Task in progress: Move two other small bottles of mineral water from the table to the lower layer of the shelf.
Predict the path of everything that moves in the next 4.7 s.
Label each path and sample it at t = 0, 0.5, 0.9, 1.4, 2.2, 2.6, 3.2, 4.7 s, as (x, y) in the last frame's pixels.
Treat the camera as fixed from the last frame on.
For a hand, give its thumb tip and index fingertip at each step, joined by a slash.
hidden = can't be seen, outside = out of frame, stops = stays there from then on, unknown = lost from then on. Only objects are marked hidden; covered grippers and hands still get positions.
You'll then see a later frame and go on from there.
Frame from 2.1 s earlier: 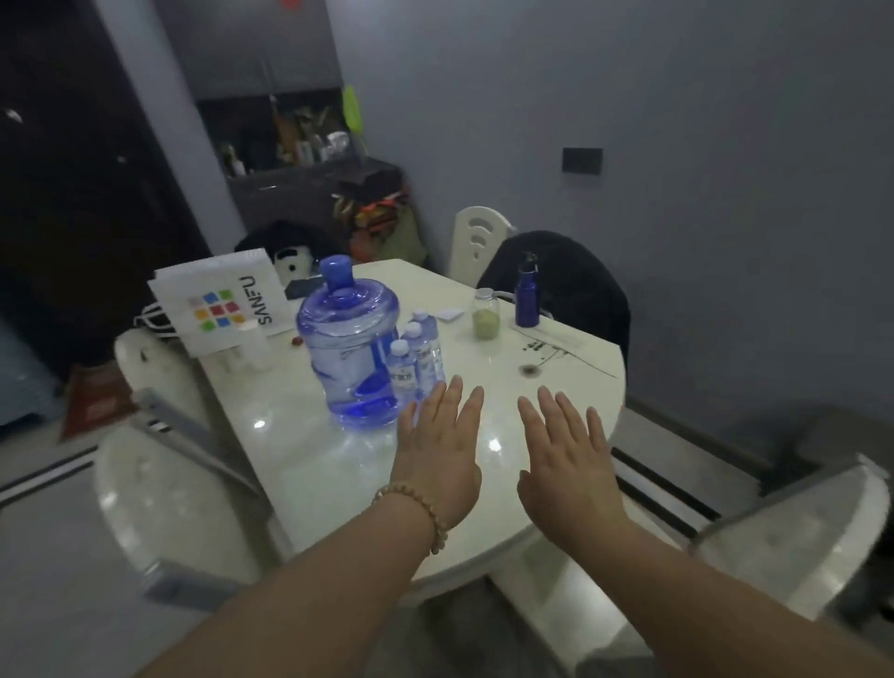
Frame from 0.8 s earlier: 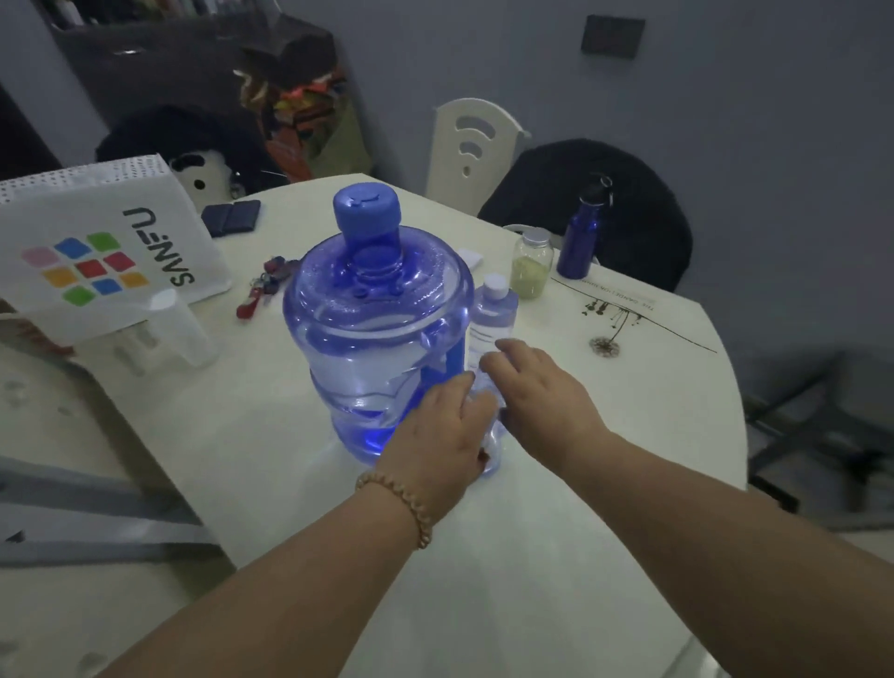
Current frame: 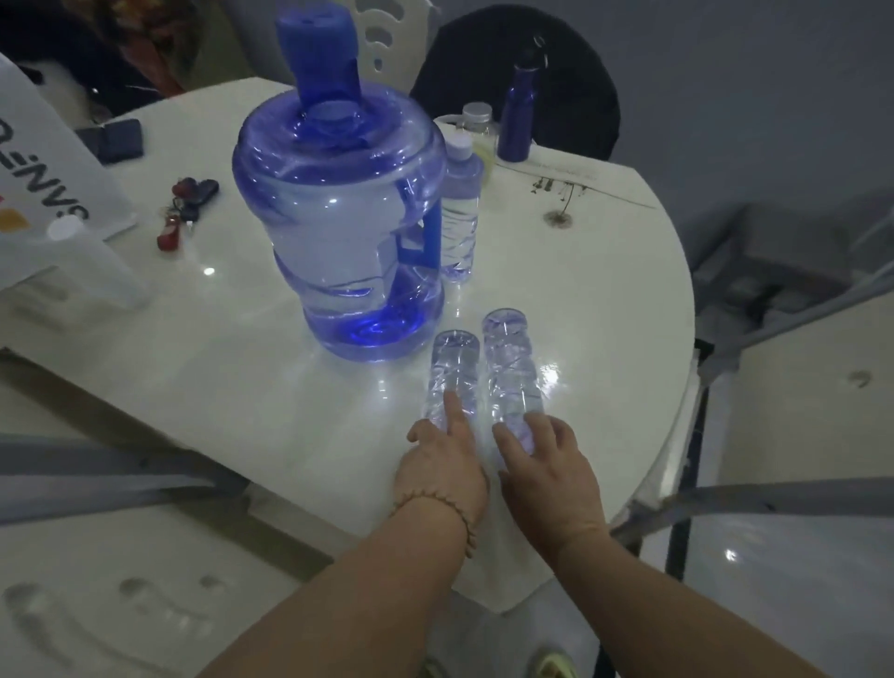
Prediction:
small clear water bottle: (451, 380) (458, 373) (455, 377) (714, 312) outside outside outside (879, 297)
small clear water bottle: (511, 375) (515, 362) (519, 369) (761, 358) outside outside outside outside
left hand: (467, 455)/(444, 384) (484, 433)/(476, 377) (466, 446)/(470, 377) (693, 416)/(707, 311) outside outside outside (884, 319)/(879, 306)
right hand: (523, 484)/(510, 439) (493, 435)/(498, 389) (520, 452)/(507, 396) (757, 480)/(748, 399) outside outside outside (891, 325)/(888, 316)

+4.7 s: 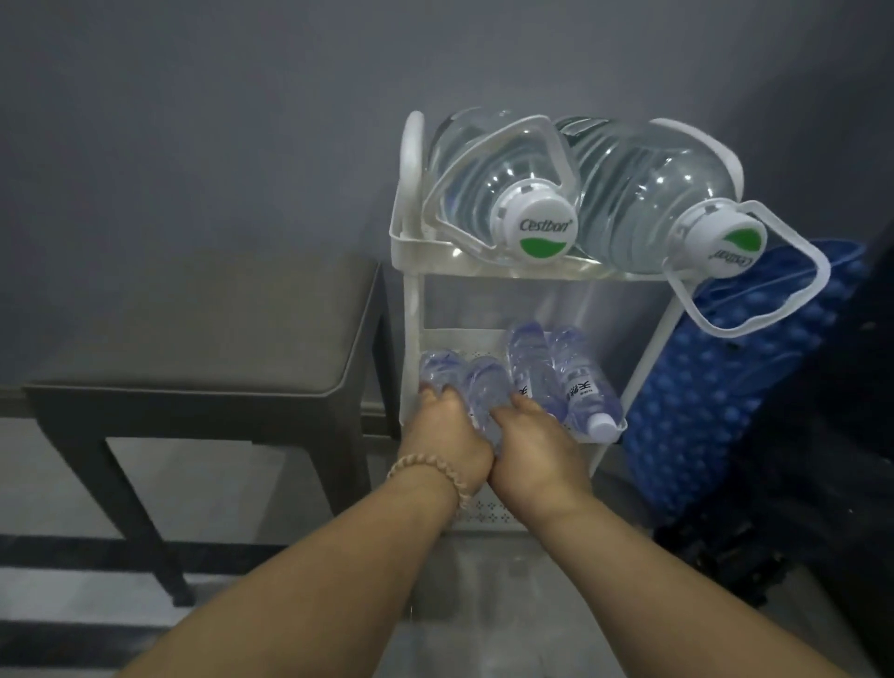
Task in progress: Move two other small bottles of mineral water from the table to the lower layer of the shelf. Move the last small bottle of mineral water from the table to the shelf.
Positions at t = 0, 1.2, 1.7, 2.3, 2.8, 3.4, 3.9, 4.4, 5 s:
small clear water bottle: (441, 380) (443, 376) (440, 360) (450, 362) (447, 354) (447, 354) (447, 354) hidden hidden
small clear water bottle: (487, 391) (492, 378) (492, 368) (491, 366) (493, 360) (493, 360) (493, 360) hidden hidden
left hand: (479, 430)/(465, 397) (475, 453)/(478, 384) (478, 417)/(489, 363) (467, 433)/(480, 380) (459, 462)/(459, 393) unknown
right hand: (496, 442)/(489, 418) (488, 450)/(491, 401) (479, 435)/(489, 377) (463, 466)/(490, 389) (477, 501)/(490, 414) unknown

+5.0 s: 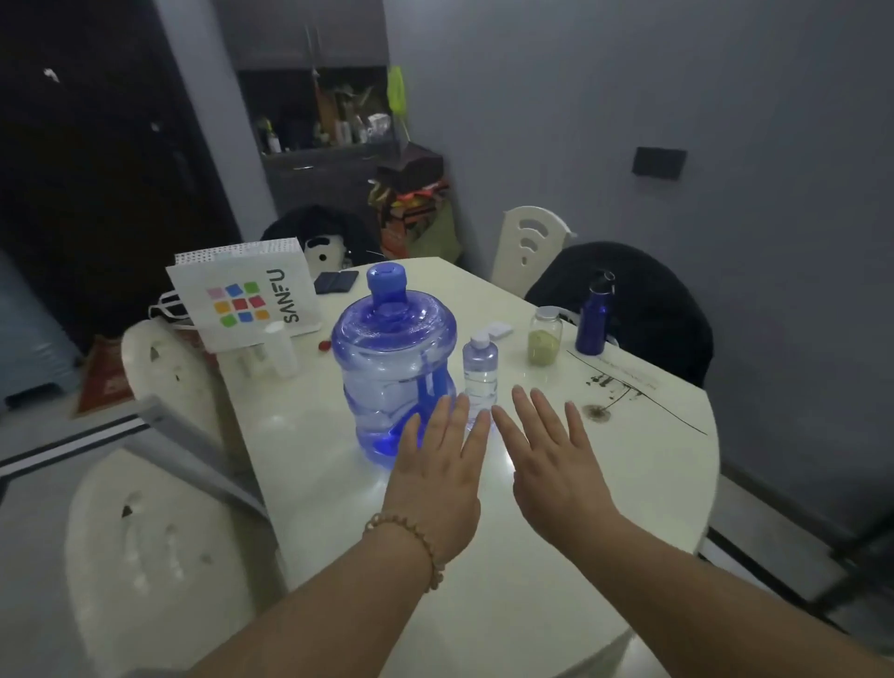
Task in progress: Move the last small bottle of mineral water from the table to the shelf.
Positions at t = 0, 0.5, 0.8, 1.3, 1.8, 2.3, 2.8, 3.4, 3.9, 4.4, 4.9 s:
small clear water bottle: (481, 377) (481, 377) (481, 397) (510, 480) (510, 558) (655, 575) outside outside outside outside outside
left hand: (465, 465)/(478, 398) (458, 373)/(459, 324) (453, 387)/(455, 346) (475, 499)/(501, 442) (475, 552)/(520, 516) (603, 568)/(665, 531) unknown
right hand: (527, 477)/(503, 409) (474, 377)/(461, 329) (485, 377)/(471, 350) (518, 517)/(522, 477) (508, 585)/(528, 521) (672, 653)/(686, 556) unknown

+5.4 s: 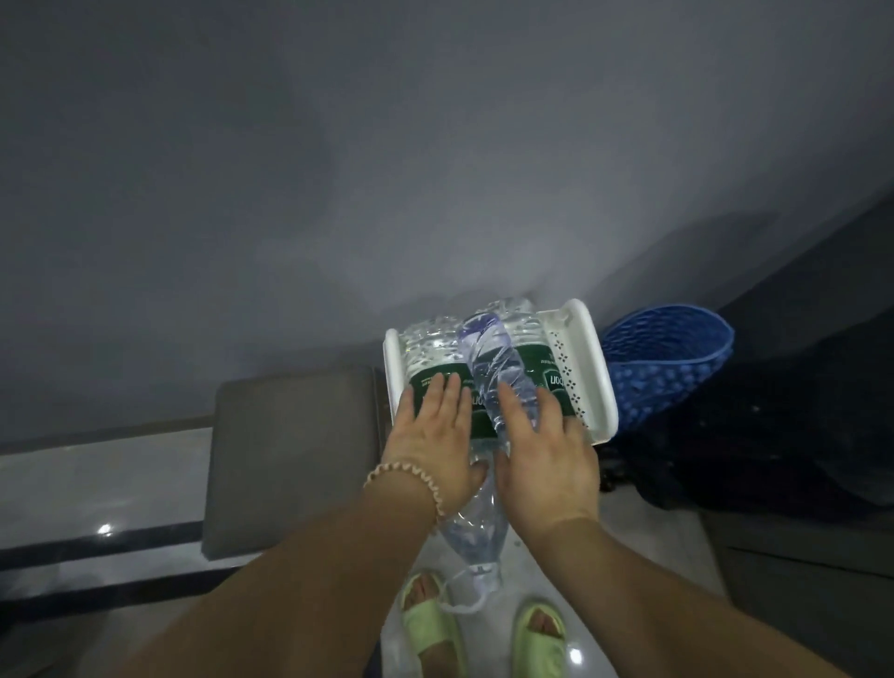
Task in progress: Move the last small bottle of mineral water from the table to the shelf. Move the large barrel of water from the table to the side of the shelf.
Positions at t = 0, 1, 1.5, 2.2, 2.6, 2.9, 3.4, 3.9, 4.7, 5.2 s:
small clear water bottle: (497, 375) (491, 367) (500, 355) (509, 378) stops
large clear water bottle with green label: (534, 375) (542, 384) (564, 381) stops
left hand: (491, 446)/(470, 375) (480, 434)/(456, 381) (491, 440)/(466, 380) (485, 440)/(462, 377) (520, 458)/(499, 359) outside unknown
right hand: (498, 451)/(508, 379) (476, 436)/(497, 369) (505, 426)/(512, 358) (486, 411)/(512, 356) (547, 435)/(587, 347) outside/(755, 631) unknown

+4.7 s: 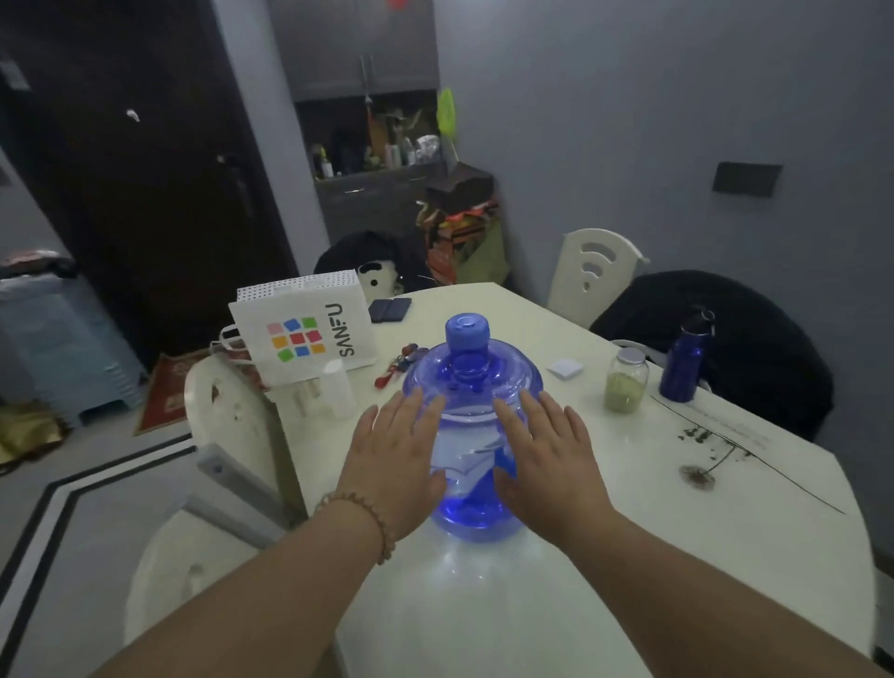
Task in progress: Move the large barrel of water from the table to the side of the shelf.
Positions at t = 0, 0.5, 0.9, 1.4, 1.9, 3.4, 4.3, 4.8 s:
large blue water barrel: (471, 433) (501, 453) (505, 452) (517, 511) (517, 615) outside outside outside
left hand: (452, 460)/(440, 387) (478, 369)/(487, 311) (476, 372)/(489, 326) (476, 446)/(494, 391) (445, 616)/(473, 546) (476, 647)/(497, 598) outside unknown
right hand: (494, 459)/(496, 390) (482, 460)/(470, 389) (479, 465)/(472, 402) (482, 553)/(473, 480) outside/(460, 675) outside outside unknown

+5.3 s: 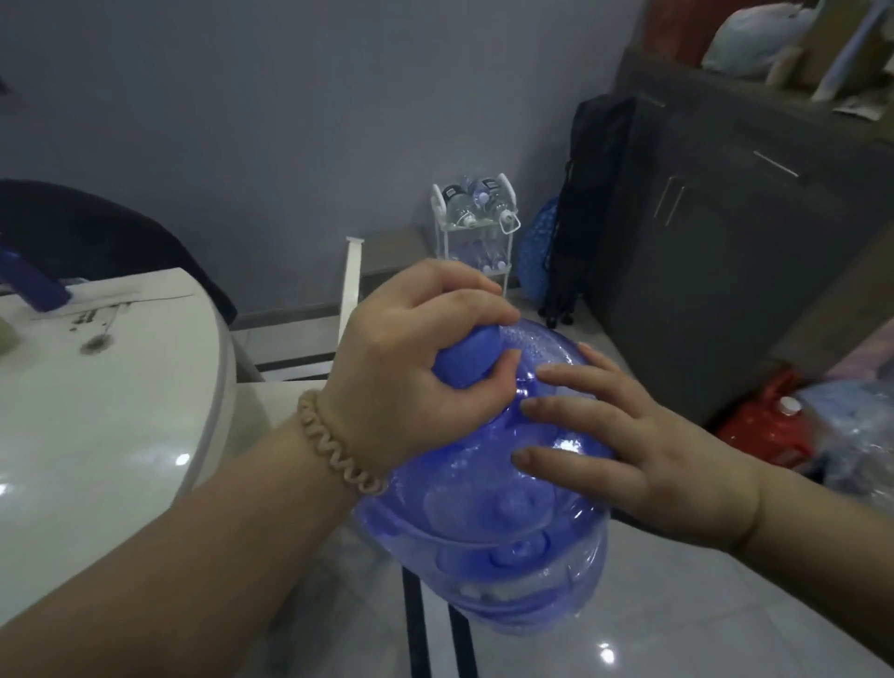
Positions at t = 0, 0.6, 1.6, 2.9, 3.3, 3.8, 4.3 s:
large blue water barrel: (486, 478) (527, 258) (432, 152) (376, 141) (367, 152) (375, 159) (379, 163)
left hand: (508, 345)/(502, 313) (542, 183)/(541, 165) (432, 117)/(427, 109) (377, 125)/(373, 125) (369, 138)/(365, 138) (375, 144)/(372, 144) (379, 149)/(376, 149)
right hand: (547, 469)/(515, 431) (563, 263)/(543, 240) (453, 156)/(440, 149) (388, 151)/(381, 146) (379, 160)/(373, 156) (386, 170)/(380, 163) (390, 173)/(384, 169)

